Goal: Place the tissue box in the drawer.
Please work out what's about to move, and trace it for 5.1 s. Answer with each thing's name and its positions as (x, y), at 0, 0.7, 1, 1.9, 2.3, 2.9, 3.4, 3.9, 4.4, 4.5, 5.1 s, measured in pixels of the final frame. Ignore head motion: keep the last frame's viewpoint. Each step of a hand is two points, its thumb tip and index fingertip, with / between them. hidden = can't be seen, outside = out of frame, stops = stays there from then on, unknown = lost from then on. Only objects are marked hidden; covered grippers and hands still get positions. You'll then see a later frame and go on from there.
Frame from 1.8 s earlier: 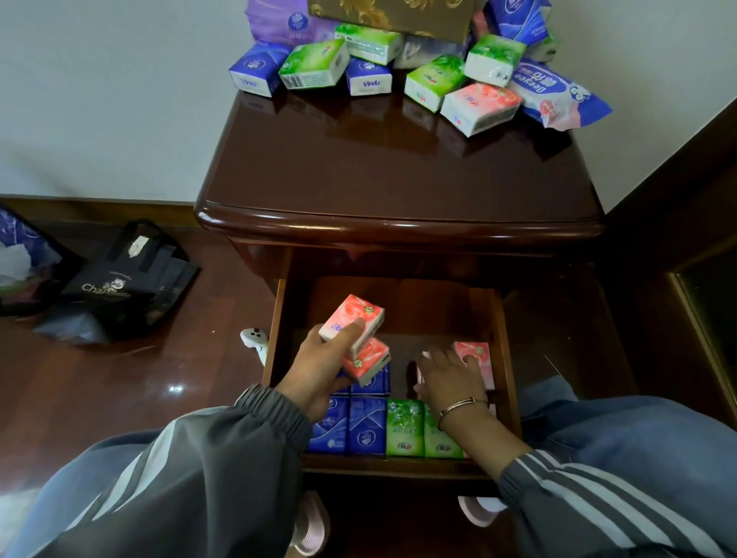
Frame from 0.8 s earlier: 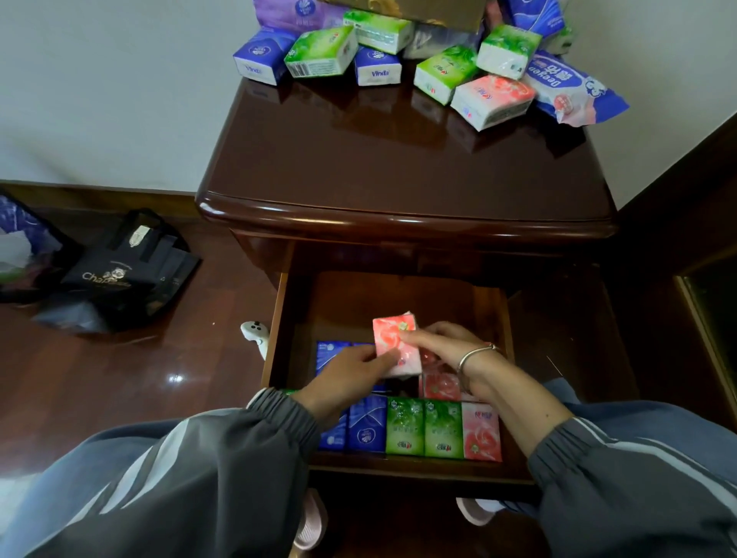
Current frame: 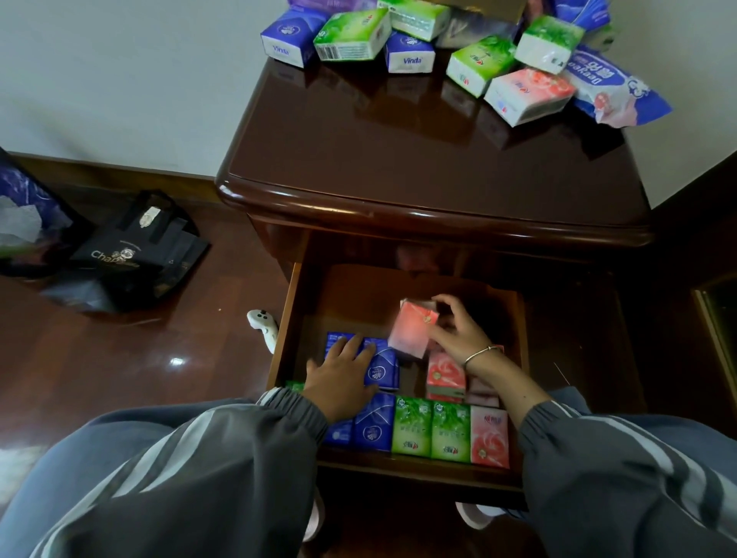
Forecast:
pair of pink pocket tissue packs: (413, 329) (417, 328) (408, 312) (408, 336) (416, 350) (416, 368) stops
green pocket tissue pack: (352, 35) (352, 35) (352, 35) (352, 35) (352, 35) (352, 35) (352, 35) (352, 35) (352, 35) (352, 35) (373, 32)
left hand: (379, 383)/(375, 337) (424, 326)/(419, 297) (421, 306)/(401, 290) (416, 330)/(406, 323) (430, 349)/(418, 313) (360, 320)/(351, 301) (344, 332)/(337, 330) (349, 348)/(332, 340) (389, 283)/(401, 271) (370, 211)/(385, 203) (360, 73)/(370, 0)
right hand: (422, 326)/(427, 299) (431, 345)/(440, 303) (437, 380)/(435, 345) (438, 379)/(438, 348) (437, 380)/(440, 349) (498, 337)/(519, 295) (503, 336)/(528, 305) (500, 334)/(527, 306) (509, 297)/(501, 281) (539, 236)/(526, 229) (533, 44)/outside

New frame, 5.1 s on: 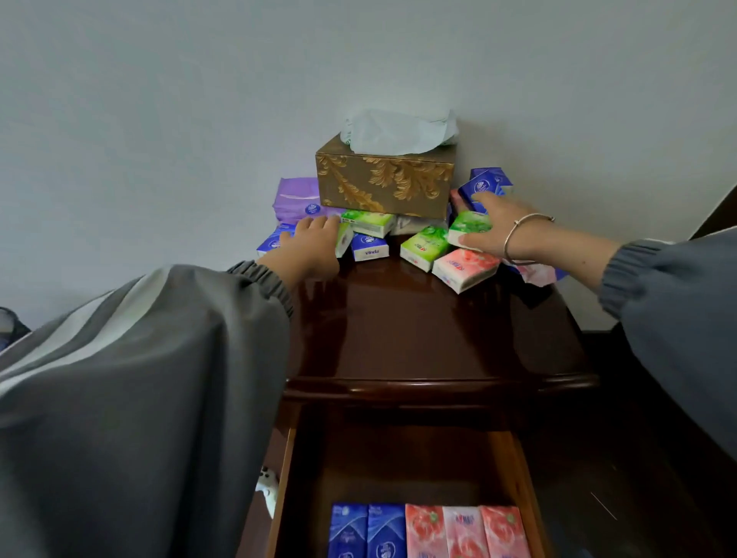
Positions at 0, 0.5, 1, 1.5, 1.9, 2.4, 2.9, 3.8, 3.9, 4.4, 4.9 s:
green pocket tissue pack: (340, 236) (335, 229) (324, 335) (239, 331) (257, 320) (256, 323) (251, 325) (299, 533) (309, 518) (307, 512) hidden
green pocket tissue pack: (469, 228) (468, 228) (353, 298) (266, 313) (282, 308) (282, 312) (276, 314) (320, 529) (324, 515) (318, 506) (327, 510)
brown and gold tissue box: (386, 178) (386, 178) (386, 178) (386, 178) (384, 181) (390, 179) (403, 163) (466, 490) (476, 490) (490, 496) (483, 498)
white and green soft tissue pack: (398, 130) (398, 130) (398, 130) (398, 130) (393, 128) (398, 131) (416, 82) (479, 437) (484, 434) (503, 435) (497, 433)
left hand: (333, 265)/(335, 217) (356, 246)/(318, 219) (324, 270)/(378, 289) (260, 293)/(274, 297) (278, 290)/(295, 287) (277, 293)/(293, 287) (269, 289)/(284, 283) (344, 539)/(293, 535) (344, 523)/(296, 515) (335, 520)/(305, 473) (336, 506)/(313, 496)
right hand: (457, 237)/(474, 199) (461, 252)/(479, 217) (344, 360)/(355, 262) (341, 275)/(354, 225) (403, 186)/(412, 152) (407, 194)/(411, 147) (437, 190)/(444, 129) outside/(521, 522) outside/(529, 519) outside/(543, 514) outside/(539, 514)

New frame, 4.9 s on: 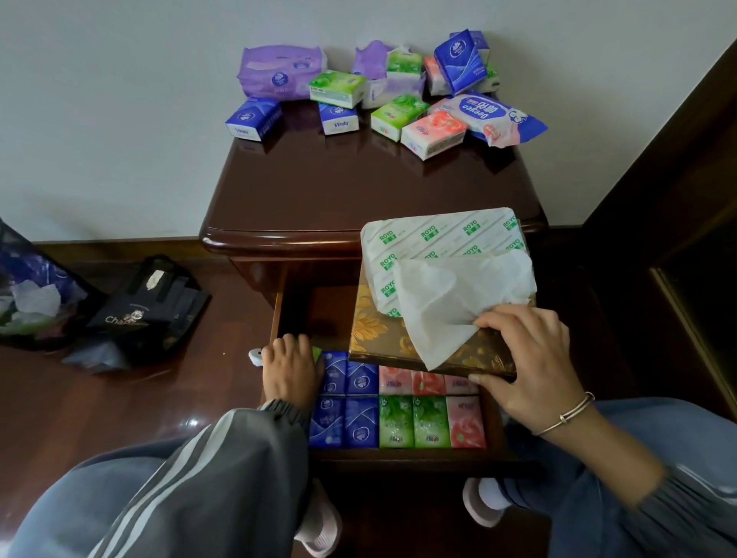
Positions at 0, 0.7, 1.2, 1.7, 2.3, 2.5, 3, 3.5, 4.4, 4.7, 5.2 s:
green pocket tissue pack: (313, 357) (300, 373) stops
brown and gold tissue box: (435, 326) (427, 338) (399, 390) (381, 396) (387, 365) (371, 345) (372, 327) (368, 316) (340, 319) (333, 316) (333, 316)
white and green soft tissue pack: (447, 268) (435, 281) (387, 330) (356, 345) (209, 326) (164, 312) (153, 304) (174, 298) (182, 287) stops
left hand: (320, 352)/(301, 347) (327, 299)/(321, 295) (349, 347)/(345, 333) (313, 359)/(318, 335) (162, 334)/(180, 314) (126, 332)/(142, 305) (116, 329)/(131, 301) (135, 318)/(145, 296) (146, 308)/(159, 284) (144, 309)/(161, 286) (139, 308)/(155, 284)
right hand: (468, 381)/(474, 323) (462, 392)/(465, 333) (444, 429)/(432, 366) (449, 384)/(431, 372) (431, 359)/(440, 369) (414, 338)/(425, 356) (408, 311)/(417, 335) (403, 299)/(414, 315) (392, 333)/(400, 311) (367, 350)/(358, 332) (304, 402)/(311, 373)

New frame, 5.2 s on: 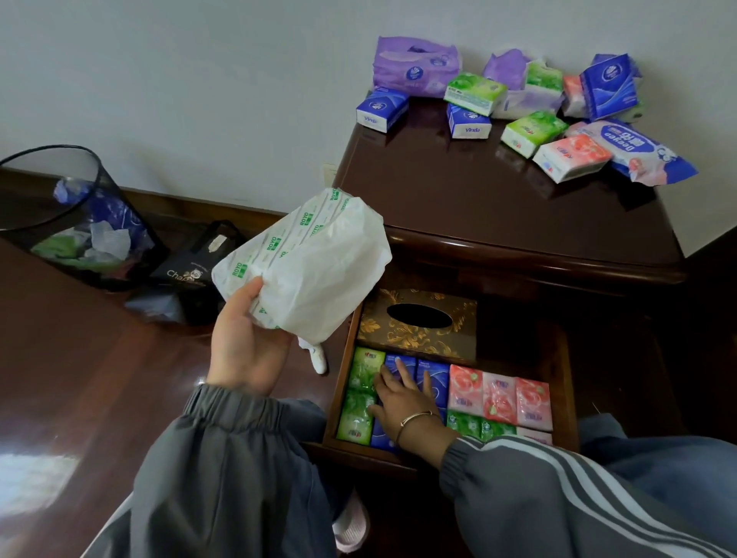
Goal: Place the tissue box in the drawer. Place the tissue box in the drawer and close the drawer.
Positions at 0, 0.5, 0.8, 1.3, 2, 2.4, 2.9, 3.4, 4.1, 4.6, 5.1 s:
white and green soft tissue pack: (304, 262) (417, 343) (463, 394) (538, 361) (507, 334) (511, 340) (511, 340) hidden hidden hidden hidden
wooden drawer: (484, 282) (484, 282) (484, 282) (484, 282) (484, 282) (484, 282) (480, 282) (472, 338) (457, 382) (447, 357) (447, 357)
left hand: (266, 280)/(282, 259) (375, 330)/(391, 323) (418, 367)/(423, 372) (353, 374)/(341, 374) (351, 374)/(350, 380) (355, 378)/(346, 375) (360, 285)/(352, 246) (303, 348)/(313, 313) (398, 389)/(372, 427) (389, 261)/(390, 245) (410, 124)/(374, 88)
right hand: (371, 400)/(377, 371) (512, 310)/(480, 320) (528, 410)/(522, 404) (541, 403)/(543, 398) (502, 368)/(496, 368) (533, 366)/(532, 354) (630, 330)/(634, 287) (708, 430)/(684, 375) (612, 483)/(607, 493) (616, 247)/(638, 209) (557, 207)/(580, 180)

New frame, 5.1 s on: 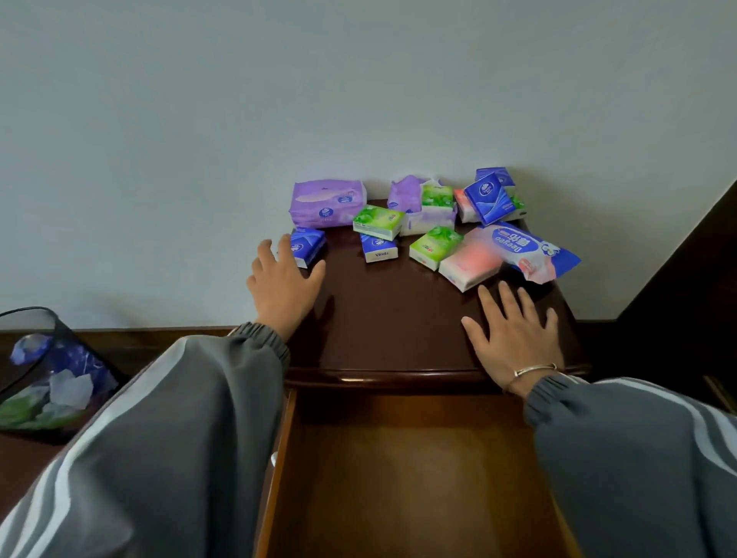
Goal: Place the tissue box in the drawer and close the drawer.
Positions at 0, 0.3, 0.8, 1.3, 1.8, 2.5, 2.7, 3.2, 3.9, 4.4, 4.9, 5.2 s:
blue pocket tissue pack: (305, 245) (310, 243) (334, 273) (334, 273) (334, 273) (334, 273) (334, 273) (334, 273) (334, 273) (331, 288) (391, 421) (416, 534)
blue pocket tissue pack: (379, 247) (379, 247) (379, 247) (379, 247) (379, 247) (379, 247) (379, 247) (379, 247) (378, 243) (330, 262) (391, 382) (417, 516)
green pocket tissue pack: (378, 222) (378, 222) (386, 219) (418, 229) (439, 232) (445, 231) (367, 217) (276, 299) (280, 301) (280, 302) (264, 365) (343, 498)
green pocket tissue pack: (435, 246) (435, 246) (435, 246) (435, 246) (435, 246) (446, 246) (380, 222) (285, 305) (286, 305) (285, 306) (279, 363) (353, 510)
left hand: (321, 263)/(285, 238) (320, 256)/(296, 241) (399, 224)/(370, 193) (421, 248)/(426, 207) (441, 217)/(444, 200) (448, 248)/(431, 240) (387, 234)/(368, 236) (301, 314)/(253, 309) (299, 313)/(256, 308) (299, 312)/(257, 309) (300, 372)/(266, 364) (363, 518)/(320, 486)
right hand: (467, 315)/(484, 284) (468, 318)/(484, 285) (472, 321)/(486, 289) (480, 328)/(487, 298) (480, 332)/(489, 300) (481, 331)/(489, 300) (482, 330)/(488, 299) (486, 322)/(493, 300) (367, 247)/(379, 221) (310, 281)/(338, 246) (366, 416)/(386, 367) (400, 557)/(421, 505)

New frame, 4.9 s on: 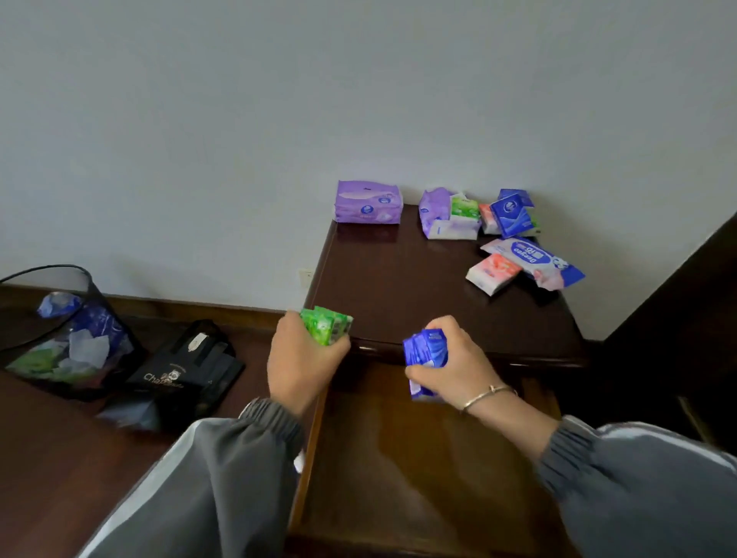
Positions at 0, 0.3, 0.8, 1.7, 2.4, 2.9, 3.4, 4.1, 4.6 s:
blue pocket tissue pack: (425, 380) (429, 483) (439, 498) (372, 494) (377, 495) (377, 495) hidden hidden hidden
blue pocket tissue pack: (425, 351) (430, 471) (438, 485) (372, 484) (380, 486) (380, 486) hidden hidden hidden
green pocket tissue pack: (321, 326) (371, 448) (358, 492) (334, 481) (336, 491) hidden hidden hidden hidden
green pocket tissue pack: (335, 324) (380, 458) (365, 502) (334, 493) (337, 501) hidden hidden hidden hidden
pink pocket tissue pack: (493, 274) (493, 274) (493, 274) (493, 274) (493, 274) (493, 274) (477, 279) hidden hidden
left hand: (350, 335)/(319, 326) (386, 465)/(350, 437) (383, 454)/(383, 446) (319, 464)/(311, 440) (329, 451)/(359, 425) (468, 286)/(454, 267) (494, 281)/(470, 268) (544, 218)/(525, 189) (527, 207)/(515, 198)
right hand: (404, 374)/(423, 338) (414, 500)/(433, 461) (439, 475)/(440, 463) (381, 492)/(389, 486) (457, 412)/(453, 377) (526, 309)/(562, 298) (536, 299)/(565, 306) (538, 296)/(566, 303) (537, 293)/(560, 302)

